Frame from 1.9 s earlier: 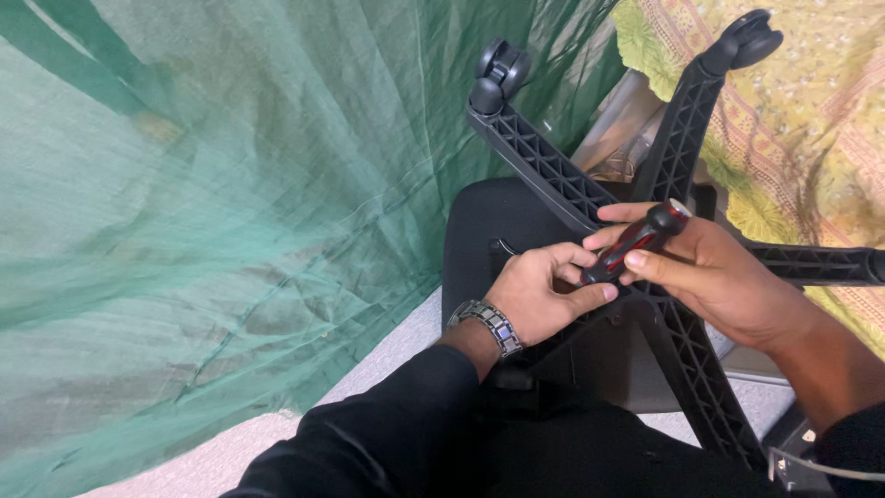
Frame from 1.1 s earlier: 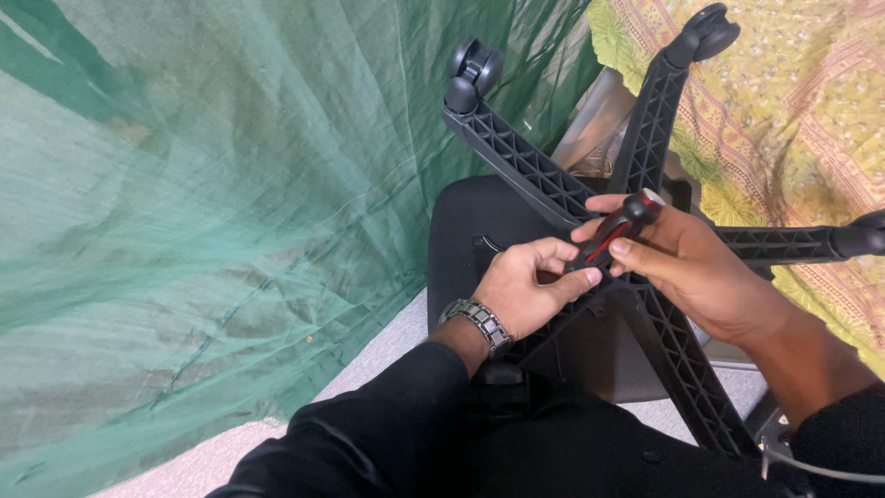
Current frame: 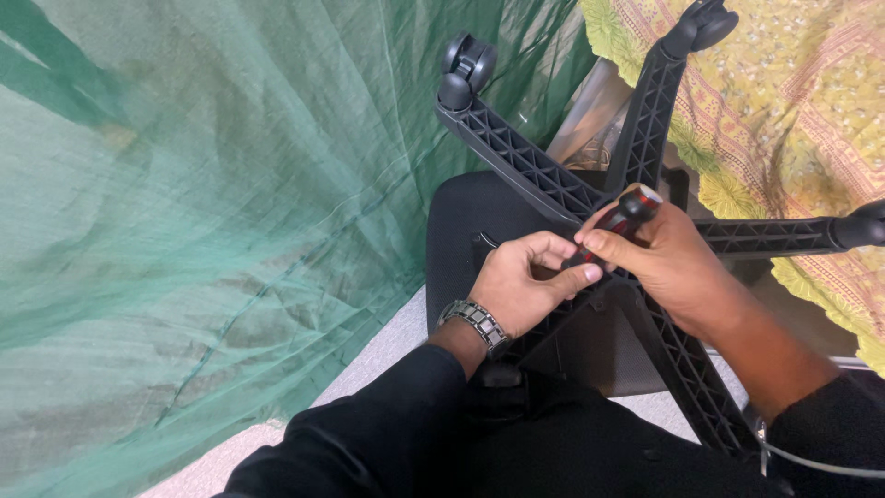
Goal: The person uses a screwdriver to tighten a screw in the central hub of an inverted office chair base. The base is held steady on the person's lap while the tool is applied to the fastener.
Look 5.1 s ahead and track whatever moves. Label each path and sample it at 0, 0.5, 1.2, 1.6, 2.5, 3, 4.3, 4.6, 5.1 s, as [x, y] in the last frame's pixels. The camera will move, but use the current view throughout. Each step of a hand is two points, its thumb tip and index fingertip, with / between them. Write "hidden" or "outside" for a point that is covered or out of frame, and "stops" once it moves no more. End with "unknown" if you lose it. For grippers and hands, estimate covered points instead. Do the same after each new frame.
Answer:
left hand: [595, 271]/[585, 261] [596, 272]/[588, 264] [598, 282]/[583, 265] [594, 281]/[580, 269] [588, 282]/[571, 268] [595, 279]/[581, 272] [589, 266]/[585, 268] [588, 267]/[586, 273] [589, 270]/[582, 280]
right hand: [587, 234]/[585, 226] [599, 250]/[590, 234] [590, 245]/[593, 222] [591, 244]/[587, 224] [584, 243]/[581, 226] [584, 241]/[589, 230] [591, 252]/[591, 233] [603, 249]/[582, 223] [601, 248]/[586, 232]

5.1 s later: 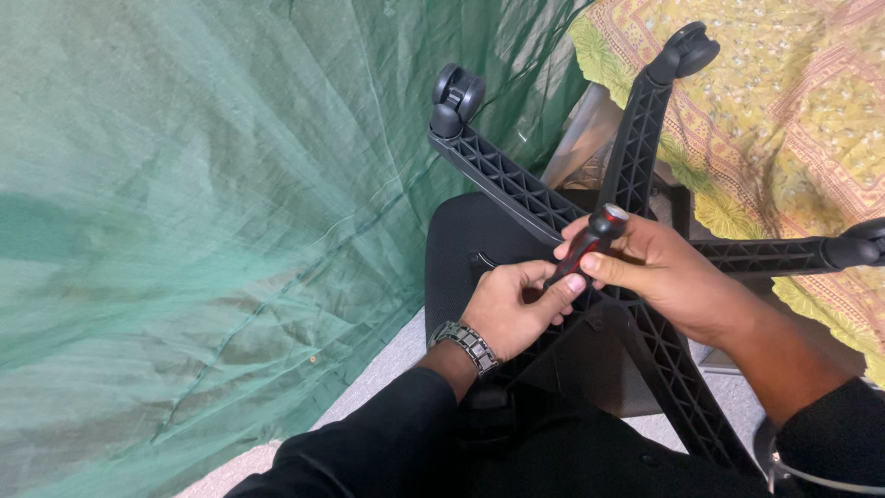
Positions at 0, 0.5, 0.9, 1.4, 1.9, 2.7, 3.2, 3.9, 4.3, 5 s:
left hand: [579, 286]/[574, 295] [579, 282]/[573, 291] [581, 279]/[579, 290] [581, 286]/[575, 287] [577, 286]/[572, 287] [576, 285]/[572, 291] [571, 282]/[574, 285] [563, 268]/[569, 269] [567, 276]/[565, 280] [572, 285]/[563, 284]
right hand: [590, 264]/[576, 249] [576, 265]/[571, 252] [588, 262]/[577, 253] [586, 267]/[577, 246] [575, 258]/[584, 245] [580, 269]/[569, 252] [564, 267]/[570, 257] [566, 268]/[549, 234] [557, 256]/[558, 242] [566, 257]/[566, 239]

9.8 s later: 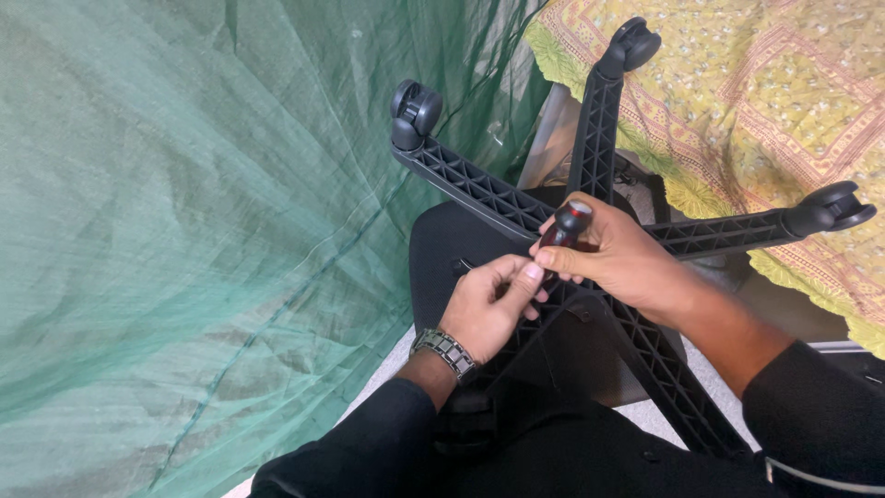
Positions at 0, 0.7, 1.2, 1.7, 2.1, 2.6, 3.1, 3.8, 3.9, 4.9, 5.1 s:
right hand: [539, 251]/[546, 238] [551, 256]/[531, 240] [547, 260]/[536, 243] [531, 255]/[547, 239] [532, 256]/[545, 239] [541, 263]/[533, 249] [548, 256]/[525, 234] [532, 254]/[527, 254] [541, 257]/[525, 242] [540, 254]/[542, 243] [545, 260]/[518, 235]

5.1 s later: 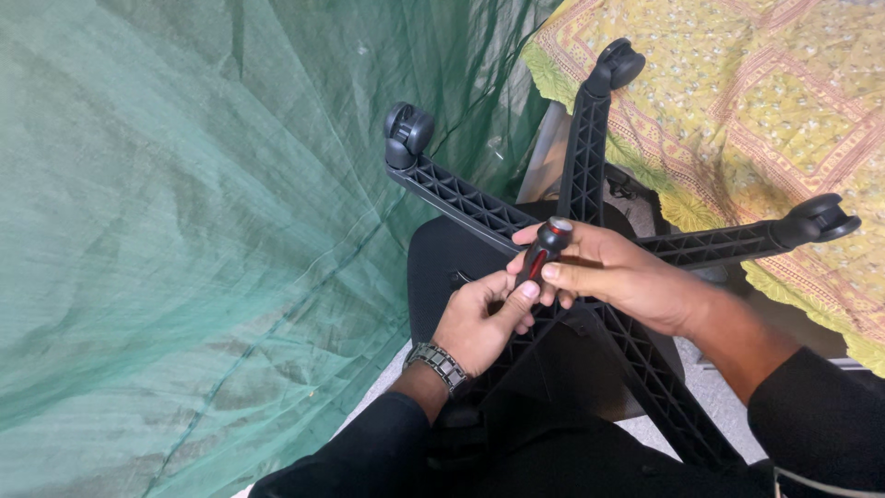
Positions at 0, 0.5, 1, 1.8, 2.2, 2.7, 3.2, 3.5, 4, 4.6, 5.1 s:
left hand: [537, 286]/[540, 302] [535, 291]/[537, 300] [533, 284]/[536, 300] [535, 291]/[539, 302] [541, 296]/[539, 295] [545, 302]/[536, 305] [531, 284]/[540, 296] [528, 279]/[538, 299] [535, 287]/[539, 300] stops
right hand: [542, 275]/[515, 249] [548, 277]/[526, 256] [536, 280]/[523, 265] [537, 281]/[526, 265] [534, 278]/[531, 262] [538, 273]/[530, 260] [543, 280]/[521, 262] [544, 277]/[522, 251] [535, 271]/[532, 257] [541, 272]/[530, 250] [544, 277]/[524, 251]

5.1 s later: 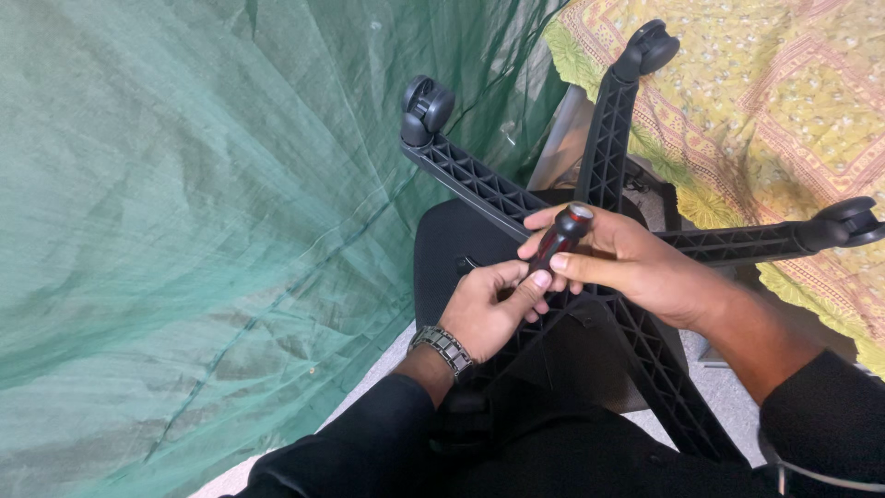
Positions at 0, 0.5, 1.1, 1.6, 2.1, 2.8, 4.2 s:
right hand: [558, 264]/[538, 236] [562, 264]/[547, 244] [535, 252]/[549, 244] [539, 260]/[559, 247] [547, 257]/[539, 245] [537, 250]/[553, 239] [544, 261]/[538, 245]

